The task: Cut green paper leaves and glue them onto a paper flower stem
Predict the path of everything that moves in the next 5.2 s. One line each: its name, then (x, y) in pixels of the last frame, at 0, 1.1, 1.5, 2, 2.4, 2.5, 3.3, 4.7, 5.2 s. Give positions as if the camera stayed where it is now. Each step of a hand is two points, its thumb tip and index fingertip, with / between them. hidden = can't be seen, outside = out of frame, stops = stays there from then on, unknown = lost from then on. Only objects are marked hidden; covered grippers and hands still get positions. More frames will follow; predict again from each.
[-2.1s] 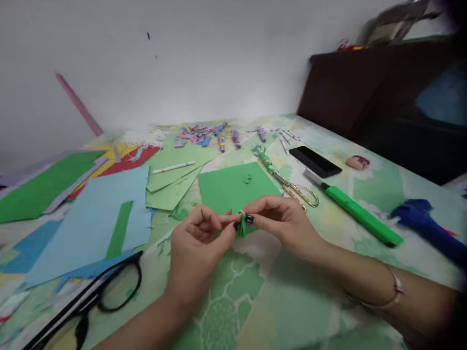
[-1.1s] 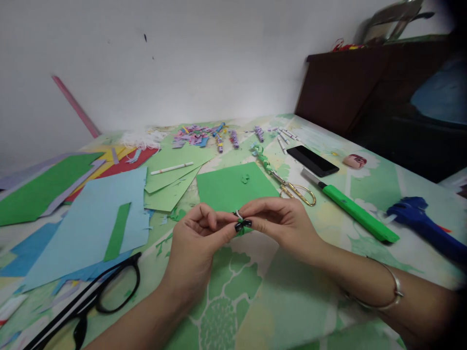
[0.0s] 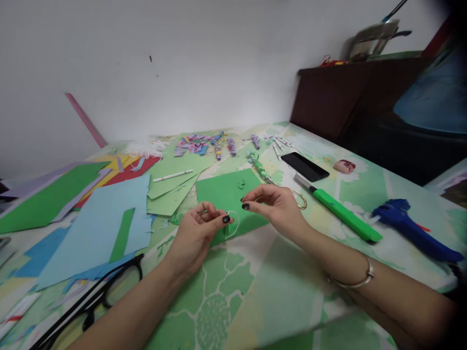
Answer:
green paper tassel with white string: (232, 223) (289, 271) (268, 284) (291, 307) (257, 268) (257, 268) (263, 269) (260, 234) (248, 241)
small green paper leaf cutout: (242, 183) (242, 183) (241, 178) (179, 218) (177, 219) (177, 219) (217, 251) (245, 238) (242, 233)
small green paper leaf cutout: (240, 187) (240, 187) (241, 181) (178, 221) (178, 222) (178, 221) (219, 254) (251, 266) (251, 266)
left hand: (231, 217)/(214, 215) (226, 203)/(224, 207) (250, 172)/(249, 170) (230, 180)/(227, 179) (173, 223)/(174, 216) (176, 222)/(176, 215) (216, 250)/(220, 248) (246, 236)/(240, 234) (243, 233)/(239, 231)
right hand: (244, 204)/(245, 204) (283, 272)/(279, 270) (283, 283)/(284, 280) (297, 294)/(294, 289) (258, 247)/(258, 254) (258, 249)/(257, 255) (269, 248)/(267, 248) (260, 221)/(259, 224) (248, 223)/(249, 231)

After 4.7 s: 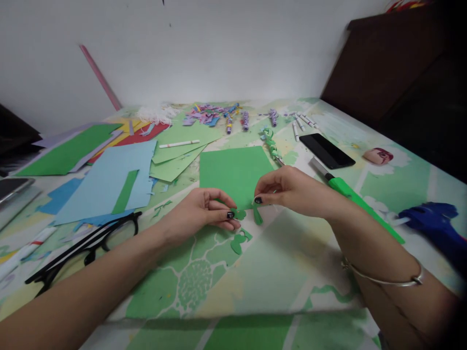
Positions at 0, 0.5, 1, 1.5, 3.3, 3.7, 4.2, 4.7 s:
green paper tassel with white string: (257, 214) (242, 218) (241, 216) (238, 207) (273, 234) stops
blue hot glue gun: (438, 224) (438, 224) (438, 224) (438, 224) (438, 224) (442, 233) (430, 246) (409, 270)
small green paper leaf cutout: (239, 214) (238, 209) (241, 207) (239, 202) (260, 228) stops
left hand: (240, 212)/(235, 210) (238, 208)/(234, 206) (240, 210)/(237, 208) (237, 200)/(232, 200) (253, 247)/(263, 241) (248, 232)/(260, 226) (244, 223)/(255, 225) (248, 220)/(255, 222)
right hand: (259, 200)/(258, 203) (245, 199)/(245, 208) (245, 197)/(244, 205) (241, 192)/(243, 201) unknown

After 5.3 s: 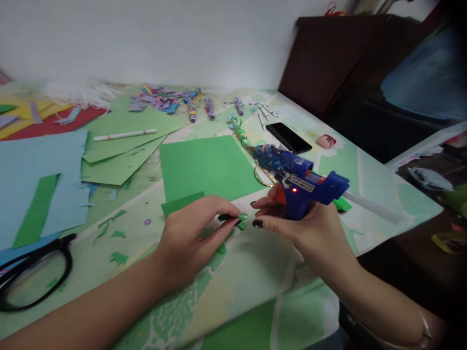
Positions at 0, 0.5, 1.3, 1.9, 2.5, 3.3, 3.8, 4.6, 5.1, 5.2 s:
blue hot glue gun: (296, 178) (289, 183) hidden (284, 223) (283, 223) (285, 222) (285, 220) (288, 223) (294, 227) (297, 229)
left hand: (233, 220)/(241, 218) (233, 224)/(241, 225) (226, 209)/(227, 206) (228, 212)/(231, 209) (227, 213)/(233, 211) (228, 221)/(238, 234) stops
right hand: (256, 218)/(270, 200) (256, 216)/(262, 209) (301, 260)/(308, 255) (281, 247)/(288, 240) (282, 244)/(289, 246) (282, 243)/(294, 250) (281, 239)/(286, 244) (283, 237)/(292, 245) (287, 238)/(295, 245) (287, 238)/(294, 246)

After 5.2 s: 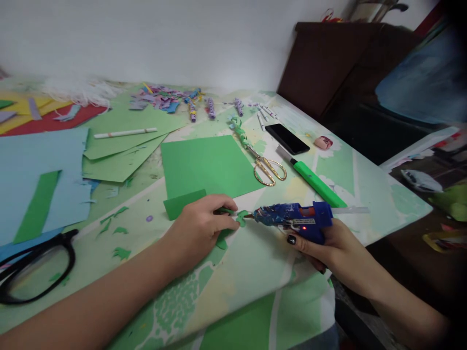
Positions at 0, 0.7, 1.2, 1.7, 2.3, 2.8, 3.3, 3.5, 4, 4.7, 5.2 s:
green paper tassel with white string: hidden hidden hidden hidden hidden hidden (258, 216) (258, 216) (239, 214) (241, 217) (240, 218)
blue hot glue gun: (298, 218) (292, 217) (291, 216) (292, 218) (294, 217) (307, 220) (399, 186) (364, 192) stops
left hand: (226, 216)/(237, 230) (227, 216)/(237, 230) (228, 216)/(237, 230) (228, 216)/(237, 230) (228, 216)/(237, 230) (228, 215)/(238, 229) (229, 215)/(246, 218) (232, 214)/(244, 206) (231, 211)/(236, 214) (224, 213)/(239, 218) (223, 214)/(241, 219)
right hand: (285, 234)/(292, 242) (281, 234)/(288, 242) (281, 235)/(298, 247) (283, 235)/(298, 247) (282, 233)/(292, 243) (293, 239)/(303, 245) (374, 196)/(386, 201) (365, 199)/(373, 187) (253, 215)/(244, 209) (264, 218)/(255, 219) (263, 219)/(250, 223)

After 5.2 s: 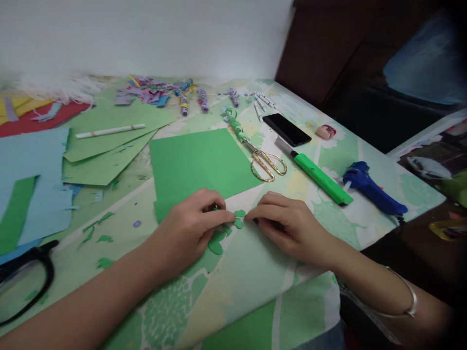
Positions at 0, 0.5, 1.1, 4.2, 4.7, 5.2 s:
green paper tassel with white string: (236, 219) (231, 225) (230, 225) (247, 223) hidden hidden
blue hot glue gun: (371, 188) (371, 188) (371, 188) hidden (255, 172) (257, 174)
small green paper leaf cutout: (216, 244) (216, 244) (216, 244) (219, 217) (217, 209) (218, 217)
left hand: (217, 216)/(237, 220) (218, 215)/(237, 222) (218, 216)/(237, 223) (219, 216)/(210, 208) (216, 211)/(207, 205) (217, 213)/(205, 208)

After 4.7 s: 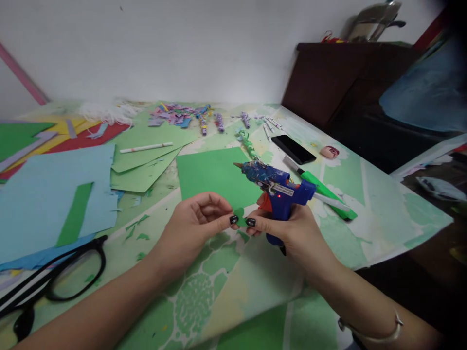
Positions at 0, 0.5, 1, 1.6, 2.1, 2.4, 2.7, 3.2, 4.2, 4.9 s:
blue hot glue gun: (277, 188) (276, 189) (283, 189) (281, 192) (280, 192) (281, 191) (280, 191) (279, 191) (305, 190) (312, 231)
small green paper leaf cutout: (239, 216) (240, 222) (243, 219) (246, 222) (248, 226) (248, 223) (247, 224) (248, 225) (245, 235) (245, 235)
left hand: (239, 217)/(231, 212) (239, 219)/(229, 214) (241, 226)/(235, 215) (236, 222)/(242, 219) (236, 229)/(246, 233) (235, 228)/(246, 234) (235, 233)/(247, 237) (237, 233)/(250, 237) (231, 215)/(231, 213) (235, 214)/(225, 204)
right hand: (246, 220)/(259, 211) (249, 223)/(257, 209) (253, 216)/(265, 208) (250, 221)/(260, 211) (253, 213)/(260, 211) (256, 213)/(261, 210) (254, 217)/(259, 213) (255, 216)/(260, 212) (281, 207)/(277, 210) (306, 248)/(294, 240)

